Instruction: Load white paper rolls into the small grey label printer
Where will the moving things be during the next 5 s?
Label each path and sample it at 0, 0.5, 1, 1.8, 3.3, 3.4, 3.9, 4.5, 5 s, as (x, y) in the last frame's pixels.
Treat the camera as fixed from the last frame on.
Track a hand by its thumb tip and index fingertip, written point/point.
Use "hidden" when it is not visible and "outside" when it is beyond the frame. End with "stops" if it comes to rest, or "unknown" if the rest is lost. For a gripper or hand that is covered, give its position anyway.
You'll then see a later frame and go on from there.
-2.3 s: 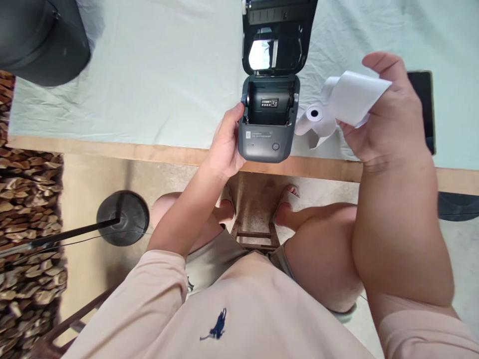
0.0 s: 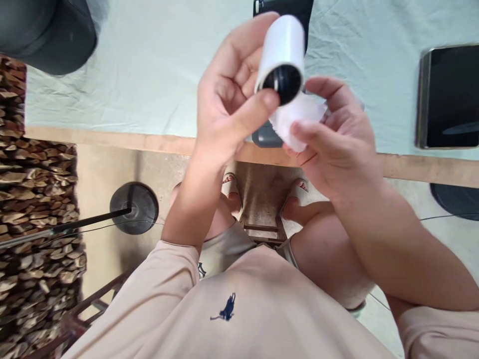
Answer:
small grey label printer: (268, 128) (268, 128) (268, 128) (268, 128) (263, 82) (271, 91) (272, 100) (271, 103) (274, 91)
white paper roll with wide core: (281, 64) (281, 115) (313, 102) (260, 123) (348, 44) (344, 45) (288, 78) (278, 89) (269, 93)
left hand: (264, 99)/(285, 25) (281, 152)/(300, 92) unknown
right hand: (290, 121)/(307, 87) (330, 118)/(337, 74) (309, 126)/(313, 87) (279, 146)/(272, 108) (306, 97)/(350, 73) (311, 91)/(360, 69) (285, 100)/(302, 85) (288, 105)/(298, 95) (280, 116)/(277, 116)

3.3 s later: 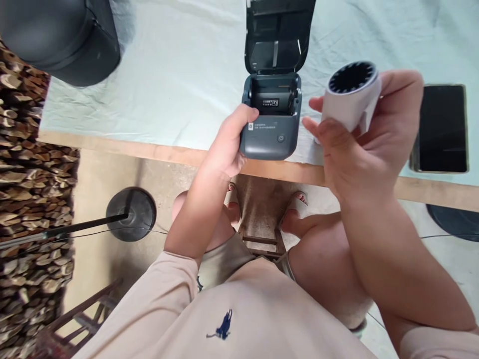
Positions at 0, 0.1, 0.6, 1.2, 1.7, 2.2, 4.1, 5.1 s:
small grey label printer: (272, 108) (279, 116) (278, 124) (277, 128) (281, 119) (287, 121) (289, 131) (285, 126)
white paper roll with wide core: (350, 98) (346, 98) (296, 110) (286, 118) (280, 123) (286, 133) (288, 141) hidden
left hand: (258, 111)/(259, 121) (265, 120)/(261, 127) (270, 126)/(270, 121) (268, 125)/(271, 126) (273, 116)/(275, 118) (279, 145)/(281, 118) (270, 118)/(290, 124) (263, 108)/(289, 115)
right hand: (313, 129)/(351, 111) (318, 125)/(359, 109) (292, 125)/(307, 114) (294, 129)/(303, 122) (287, 139)/(284, 139) (338, 46)/outside (332, 95)/(329, 90) unknown

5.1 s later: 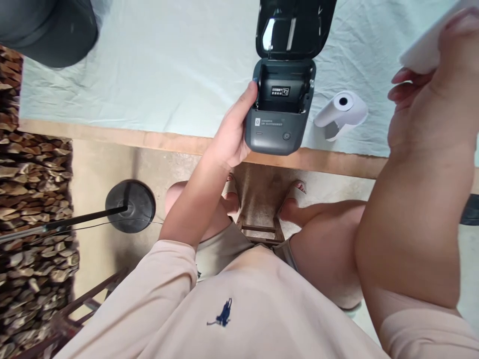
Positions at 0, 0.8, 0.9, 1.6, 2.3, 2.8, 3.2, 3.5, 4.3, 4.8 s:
white paper roll with narrow core: (338, 110) (337, 105) (334, 106) (371, 11) (284, 103) (282, 102) (282, 109) (280, 108) (273, 135) (279, 131)
left hand: (256, 81)/(286, 89) (261, 81)/(282, 99) (261, 82)/(283, 100) (268, 86)/(287, 87) (277, 109)/(279, 97) (275, 122)/(275, 90) (282, 117)/(279, 84) (281, 126)/(249, 52) (263, 88)/(275, 76) (245, 82)/(271, 85)

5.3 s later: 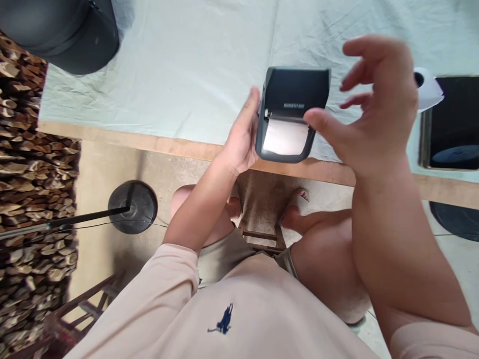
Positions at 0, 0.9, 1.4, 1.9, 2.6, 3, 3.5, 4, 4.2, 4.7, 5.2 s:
white paper roll with narrow core: (302, 129) (351, 80) (350, 98) (333, 118) stops
white paper roll with wide core: (425, 88) (425, 88) (425, 88) (413, 78) (388, 57) (307, 113) (298, 122) (292, 139) (287, 144) (281, 146) (282, 141)
right hand: (312, 113)/(339, 51) (351, 104)/(349, 62) (330, 115)/(347, 86) unknown

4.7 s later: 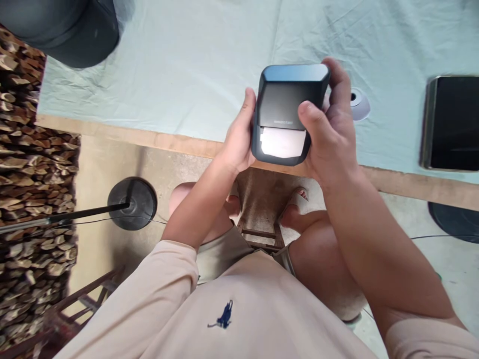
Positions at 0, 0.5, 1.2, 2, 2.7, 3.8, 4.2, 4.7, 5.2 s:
small grey label printer: (288, 114) (289, 110) (298, 118) (298, 107) (297, 107) (295, 110) (295, 110) (297, 116) (293, 115)
white paper roll with narrow core: (358, 103) (358, 103) (358, 103) (358, 103) (376, 87) (296, 115) (297, 121) (296, 142) (291, 139)
white paper roll with wide core: (282, 143) (283, 137) (304, 124) (427, 80) (421, 88) stops
left hand: (255, 85)/(287, 95) (253, 86)/(281, 101) (284, 103)/(302, 97) (275, 92)/(298, 93) (275, 92)/(297, 98) (290, 121)/(293, 104) (286, 141)/(278, 78) (291, 136)/(281, 77) (259, 88)/(288, 93)
right hand: (306, 110)/(326, 58) (298, 130)/(337, 41) (305, 129)/(304, 100) (400, 102)/(437, 67) (373, 95)/(418, 40) (315, 125)/(312, 114) (382, 69)/(414, 9) (367, 61)/(355, 44) (317, 98)/(320, 69)

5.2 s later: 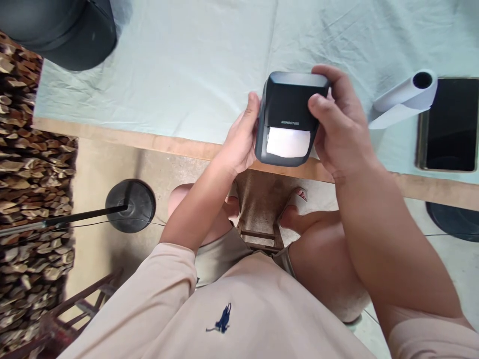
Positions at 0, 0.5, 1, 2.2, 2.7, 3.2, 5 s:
white paper roll with narrow core: (288, 142) (281, 138) (297, 117) (341, 101) stops
white paper roll with wide core: (406, 93) (406, 93) (406, 93) (406, 93) (421, 72) (326, 91) (281, 153)
left hand: (256, 91)/(285, 96) (253, 89)/(282, 95) (278, 101)/(296, 99) (272, 96)/(293, 99) (273, 95)/(292, 106) (277, 99)/(295, 97) (272, 103)/(288, 90)
right hand: (313, 101)/(315, 72) (294, 130)/(327, 50) (306, 113)/(306, 99) (399, 93)/(420, 66) (389, 91)/(443, 43) (315, 114)/(322, 67) (289, 127)/(315, 73)

